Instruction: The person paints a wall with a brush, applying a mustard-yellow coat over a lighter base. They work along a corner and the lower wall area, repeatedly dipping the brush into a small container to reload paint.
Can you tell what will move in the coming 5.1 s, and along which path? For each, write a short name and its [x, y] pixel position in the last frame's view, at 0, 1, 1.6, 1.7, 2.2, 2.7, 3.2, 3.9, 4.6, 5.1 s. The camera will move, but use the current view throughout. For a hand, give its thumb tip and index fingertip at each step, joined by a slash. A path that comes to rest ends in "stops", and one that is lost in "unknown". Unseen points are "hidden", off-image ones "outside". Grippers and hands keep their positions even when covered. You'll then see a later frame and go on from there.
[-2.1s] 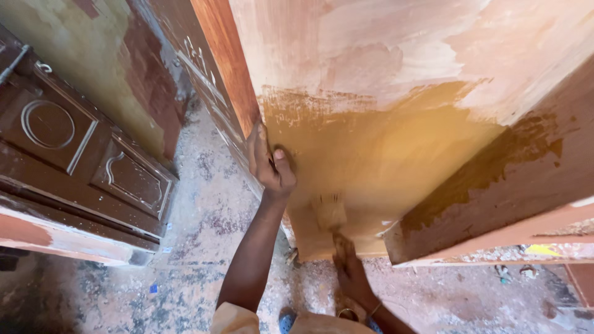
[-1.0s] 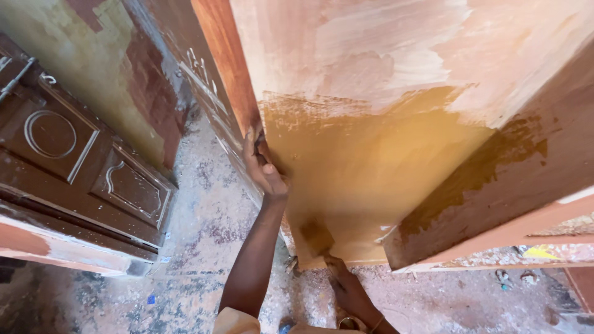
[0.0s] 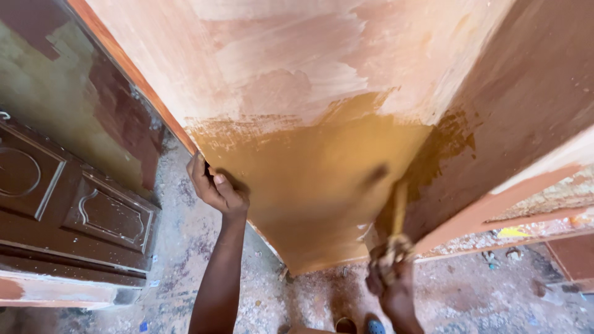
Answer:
wide paintbrush with wooden handle: [398, 221] [363, 194] [424, 196] [394, 204] [388, 219] [279, 255] [368, 223] [379, 236] [385, 240] [329, 244]
left hand: [218, 174]/[202, 149] [213, 177]/[204, 150] [216, 176]/[206, 151] [218, 176]/[207, 152] [215, 176]/[206, 152] [217, 170]/[205, 149] [217, 171]/[205, 151] [241, 195]/[227, 173] [245, 197]/[232, 180] [244, 197]/[232, 182]
right hand: [383, 254]/[383, 245] [361, 228]/[356, 216] [424, 234]/[421, 214] [388, 234]/[378, 220] [385, 253]/[383, 230] [295, 276]/[287, 262] [352, 252]/[354, 241] [365, 252]/[365, 244] [369, 263]/[377, 250] [336, 268]/[336, 251]

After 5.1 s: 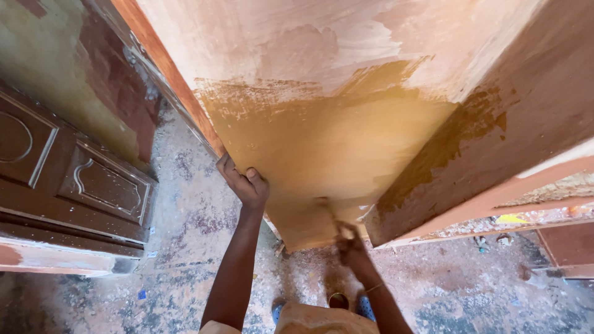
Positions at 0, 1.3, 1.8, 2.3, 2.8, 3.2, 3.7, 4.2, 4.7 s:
wide paintbrush with wooden handle: [335, 221] [376, 217] [413, 181] [360, 213] [356, 200] [344, 189] [324, 227] [320, 177] [303, 250]
left hand: [253, 168]/[240, 152] [256, 169]/[244, 153] [257, 168]/[245, 154] [257, 169]/[243, 154] [256, 169]/[242, 153] [258, 171]/[245, 156] [256, 170]/[240, 153] [259, 168]/[245, 150] [305, 267]/[313, 259]
right hand: [341, 244]/[342, 227] [369, 238]/[379, 223] [437, 225]/[421, 206] [359, 241]/[366, 219] [377, 227]/[362, 222] [347, 217]/[352, 194] [336, 240]/[328, 235] [326, 220]/[331, 200] [318, 273]/[315, 258]

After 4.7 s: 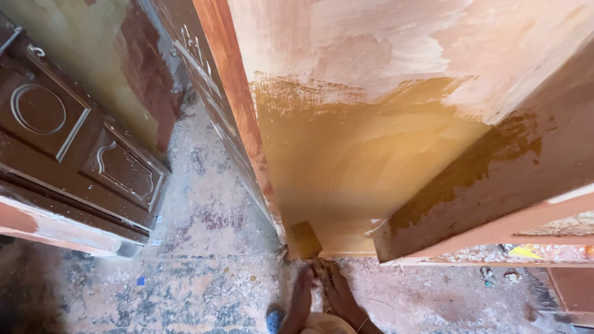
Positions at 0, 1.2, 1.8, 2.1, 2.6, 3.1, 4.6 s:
wide paintbrush with wooden handle: [310, 250] [320, 234] [290, 184] [288, 211] [316, 207] [320, 194] [342, 218]
left hand: [310, 266]/[318, 260] [323, 258]/[315, 237] [301, 230]/[293, 206] [289, 248]/[281, 219] [305, 233]/[313, 226] [318, 242]/[313, 208] [327, 233]/[333, 230]
right hand: [322, 274]/[321, 259] [392, 185]/[414, 157] [390, 184]/[413, 156] [390, 186]/[413, 157] [391, 186]/[414, 158] [394, 188]/[416, 156] [396, 195]/[417, 158]

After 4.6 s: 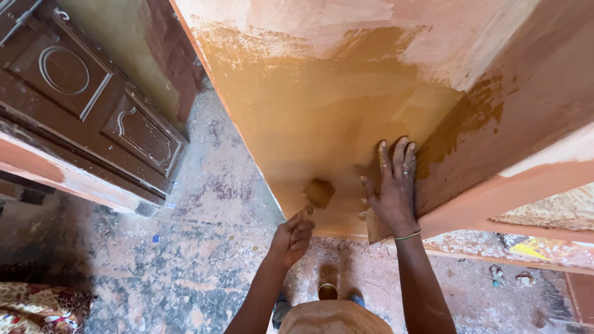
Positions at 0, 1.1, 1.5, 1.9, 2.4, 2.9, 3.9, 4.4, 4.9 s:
wide paintbrush with wooden handle: [315, 201] [336, 205] [334, 143] [342, 191] [341, 187] [325, 165] [283, 146] [251, 212] [365, 224]
left hand: [298, 215]/[305, 212] [321, 222]/[329, 217] [326, 197]/[330, 167] [330, 225]/[330, 200] [325, 216]/[327, 196] [317, 212]/[315, 182] [276, 206]/[269, 184] [271, 237]/[256, 226] [373, 241]/[372, 220]
right hand: [363, 179]/[384, 142] [367, 178]/[383, 141] [376, 182]/[383, 142] [371, 184]/[384, 142] stops

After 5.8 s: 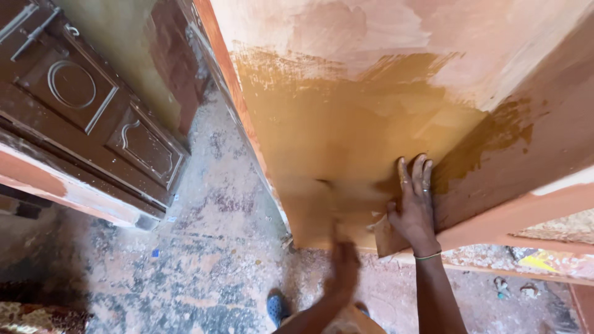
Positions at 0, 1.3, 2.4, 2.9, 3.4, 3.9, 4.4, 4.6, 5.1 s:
wide paintbrush with wooden handle: [334, 213] [380, 213] [333, 185] [348, 196] [359, 165] [265, 171] [402, 164] [271, 155] [346, 148]
left hand: [350, 242]/[355, 249] [377, 240]/[377, 222] [322, 223]/[321, 200] [339, 235]/[341, 216] [337, 198]/[350, 183] [273, 210]/[262, 186] [382, 212]/[386, 182] [265, 199]/[265, 168] [344, 207]/[339, 184]
right hand: [393, 202]/[404, 159] [411, 201]/[419, 159] [413, 202]/[432, 158] [409, 202]/[430, 159] [409, 206]/[432, 160] [403, 207]/[428, 165] [398, 215]/[412, 180] [398, 209]/[426, 167] [412, 206]/[448, 167]

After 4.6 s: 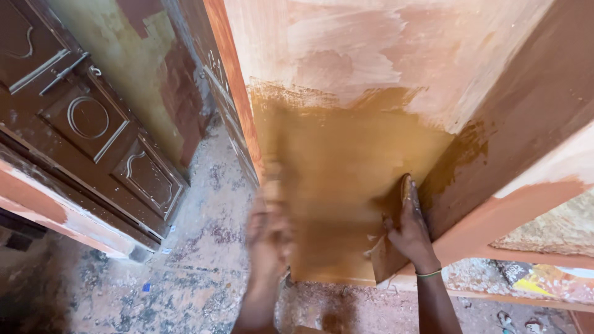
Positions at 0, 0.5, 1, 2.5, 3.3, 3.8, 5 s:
wide paintbrush with wooden handle: [273, 167] [337, 161] [363, 247] [427, 194] [376, 210] [322, 218] [361, 217]
left hand: [268, 205]/[268, 180] [337, 212]/[332, 191] [360, 265]/[360, 249] [410, 247]/[405, 212] [380, 259]/[378, 233] [318, 252]/[316, 234] [258, 212]/[253, 195]
right hand: [387, 221]/[409, 182] [397, 215]/[426, 178] [402, 227]/[432, 191] [406, 243]/[436, 210] [385, 262]/[406, 231] [382, 243]/[400, 213] [347, 229]/[345, 224]

